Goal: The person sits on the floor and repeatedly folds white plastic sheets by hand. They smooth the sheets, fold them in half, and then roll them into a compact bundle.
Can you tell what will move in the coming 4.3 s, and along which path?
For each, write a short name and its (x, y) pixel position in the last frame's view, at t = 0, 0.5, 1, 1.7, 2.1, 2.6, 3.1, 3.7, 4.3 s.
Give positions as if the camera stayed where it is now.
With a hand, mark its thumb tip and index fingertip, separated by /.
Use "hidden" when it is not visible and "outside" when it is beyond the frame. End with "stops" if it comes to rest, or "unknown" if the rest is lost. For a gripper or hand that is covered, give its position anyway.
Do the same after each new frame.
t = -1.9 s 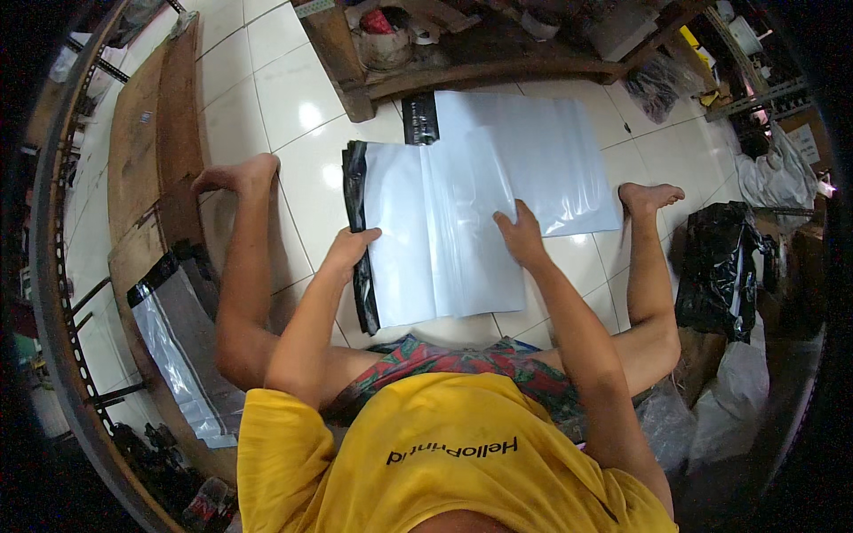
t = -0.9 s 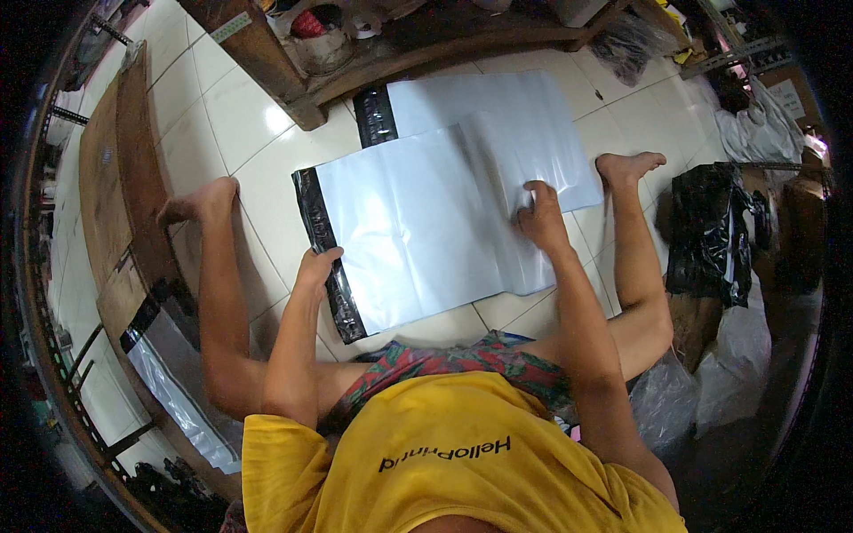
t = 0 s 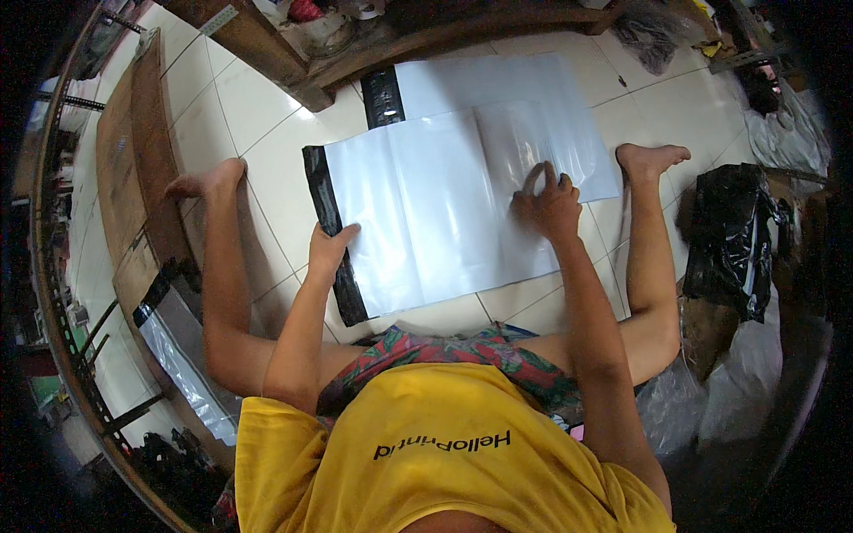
left hand: (352, 227)/(343, 220) (353, 229)/(319, 214) (357, 231)/(321, 215) (351, 237)/(321, 230) (466, 230)/(455, 192) (418, 252)/(387, 220) (418, 252)/(388, 221) (398, 174)/(361, 151) (389, 176)/(357, 154)
right hand: (521, 196)/(551, 161) (536, 181)/(563, 174) (519, 188)/(564, 162) (487, 219)/(504, 177) (487, 221)/(497, 180) (493, 222)/(500, 182) (486, 160)/(501, 118) (488, 161)/(495, 119) (513, 245)/(516, 201)

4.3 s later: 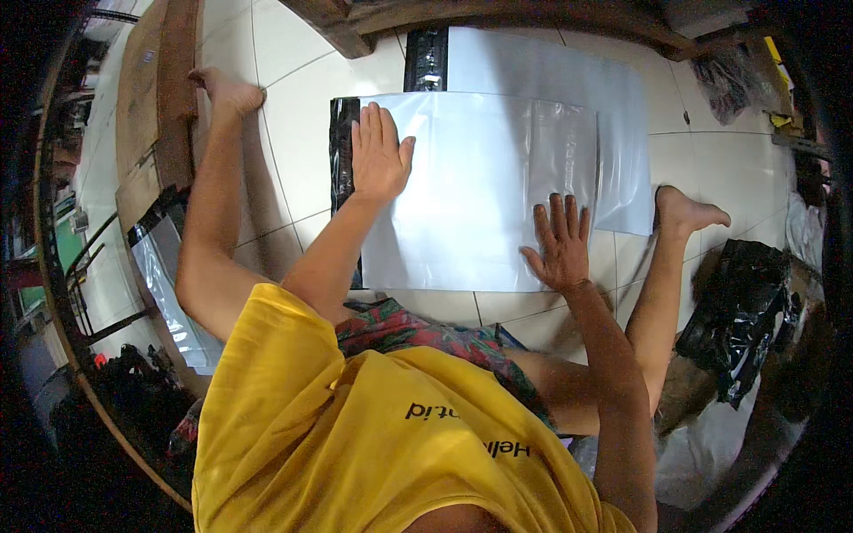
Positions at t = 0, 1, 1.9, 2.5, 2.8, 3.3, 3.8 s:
left hand: (414, 144)/(385, 112) (415, 226)/(392, 187) (414, 234)/(398, 199) (411, 230)/(392, 189) (413, 254)/(407, 220) (433, 287)/(442, 265) (445, 286)/(449, 270)
right hand: (523, 249)/(540, 205) (537, 241)/(550, 201) (369, 213)/(345, 184) (356, 160)/(344, 117) (478, 279)/(469, 260) (480, 256)/(478, 235) (418, 100)/(423, 87)

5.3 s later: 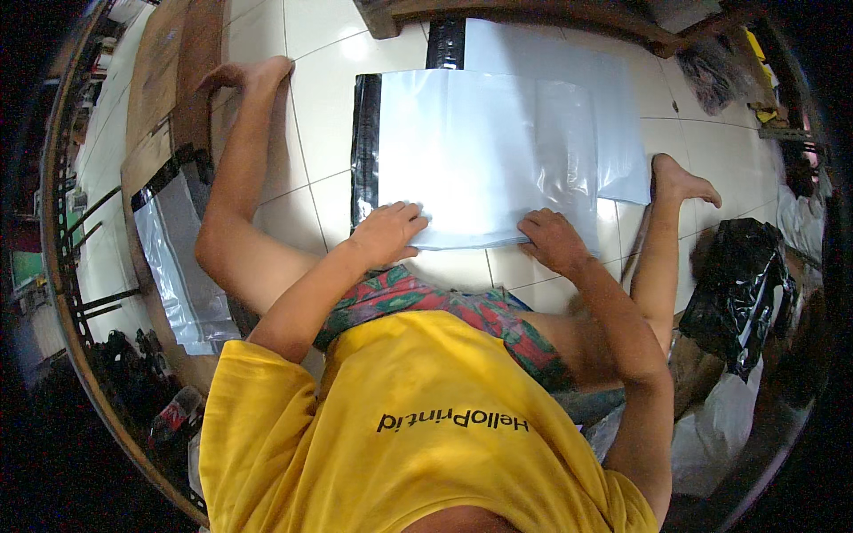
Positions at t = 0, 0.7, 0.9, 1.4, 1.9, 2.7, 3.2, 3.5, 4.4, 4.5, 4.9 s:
stack of white plastic mailer bags with black edge: (476, 160) (470, 160) (469, 159) (470, 155) (470, 160) (469, 163) (475, 159) (479, 159) (489, 149) (487, 148) (485, 140)
left hand: (411, 253)/(425, 219) (412, 240)/(423, 225) (409, 239)/(416, 223) (439, 282)/(428, 254) (443, 284)/(429, 257) (425, 244)/(427, 233) (416, 240)/(419, 231) (391, 235)/(400, 223) (398, 204)/(404, 172) (400, 210)/(406, 182) (379, 148)/(361, 137)
right hand: (524, 246)/(524, 228) (489, 257)/(491, 228) (446, 251)/(444, 234) (451, 241)/(445, 234) (458, 247)/(450, 239) (450, 252)/(448, 243) (550, 236)/(543, 217) (580, 231)/(577, 219) (565, 218)/(554, 185) (568, 216)/(556, 183) (582, 156)/(598, 147)

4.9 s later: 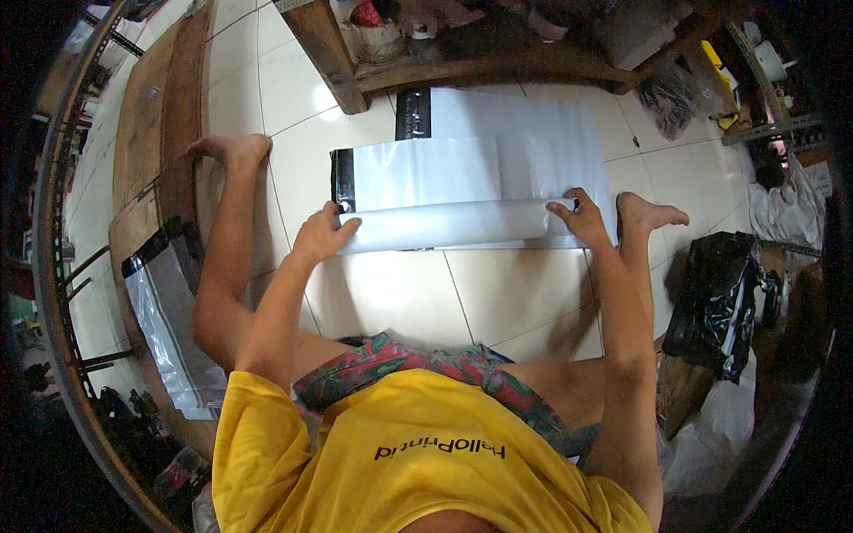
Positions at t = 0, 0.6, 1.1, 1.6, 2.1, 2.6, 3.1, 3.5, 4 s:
stack of white plastic mailer bags with black edge: (456, 208) (441, 186) (443, 153) (416, 218) (376, 159) (392, 157) (358, 148) (403, 156) (342, 180)
left hand: (357, 224)/(339, 212) (405, 205)/(409, 173) (431, 161)/(425, 143) (399, 189)/(401, 187) (377, 246)/(303, 192) (384, 237)/(340, 195) (384, 231)/(332, 198) (385, 230)/(324, 202) (390, 239)/(348, 197)
right hand: (549, 211)/(565, 197) (526, 199)/(520, 176) (490, 169)/(483, 139) (446, 248)/(441, 213) (364, 278)/(338, 200) (324, 241)/(327, 193) (331, 258)/(338, 156) (107, 216)/outside (88, 207)/(111, 101)

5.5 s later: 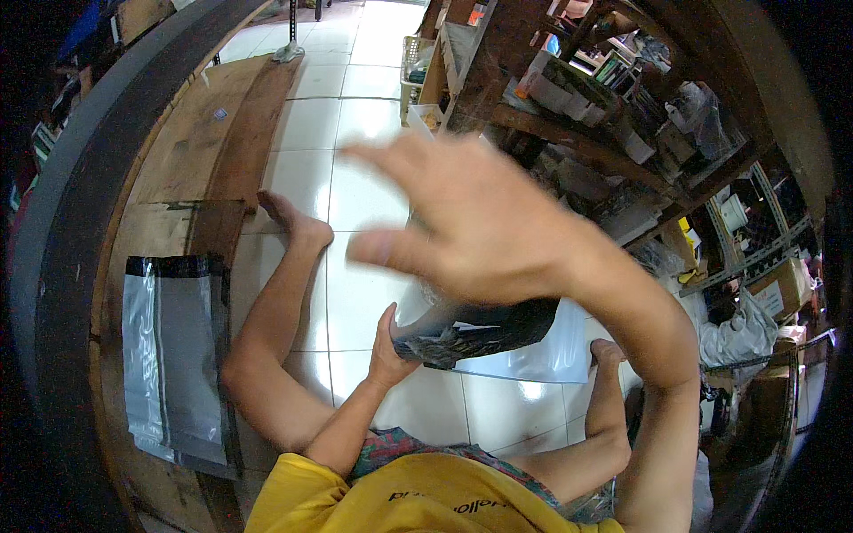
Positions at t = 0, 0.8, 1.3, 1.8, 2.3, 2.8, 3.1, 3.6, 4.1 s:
stack of white plastic mailer bags with black edge: (460, 320) (459, 320) (473, 287) (471, 295) (472, 305) (463, 300) (466, 298) (476, 289) (471, 300)
right hand: (368, 276)/(372, 182) (393, 244)/(384, 161) (474, 181)/(450, 133) (490, 244)/(480, 225) (499, 271)/(487, 258) (508, 286)/(481, 251) (494, 271)/(473, 248) (535, 267)/(501, 216) (484, 259)/(458, 247)

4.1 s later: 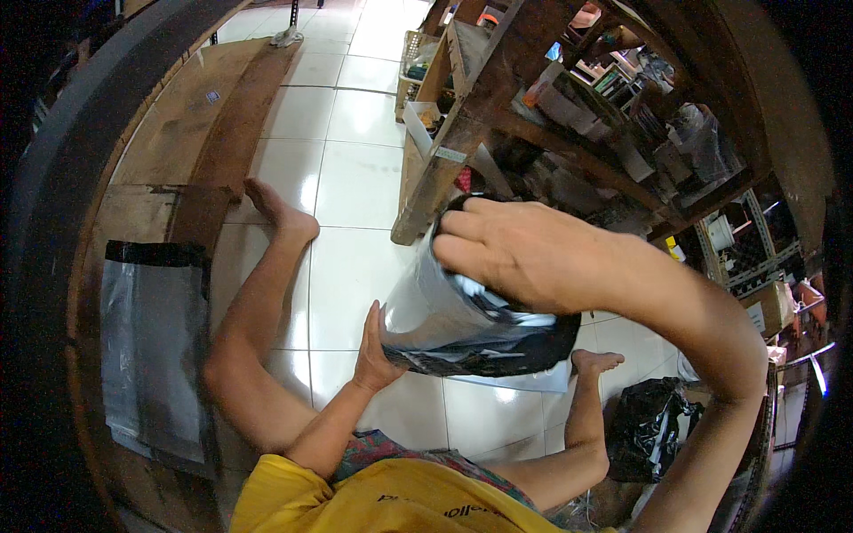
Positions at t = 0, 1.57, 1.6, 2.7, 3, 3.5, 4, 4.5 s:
right hand: (482, 273)/(456, 260) (522, 278)/(507, 268) (521, 283)/(508, 271) (517, 267)/(491, 235) (499, 271)/(461, 254) (514, 265)/(495, 219) (479, 271)/(444, 252) (528, 248)/(513, 212)

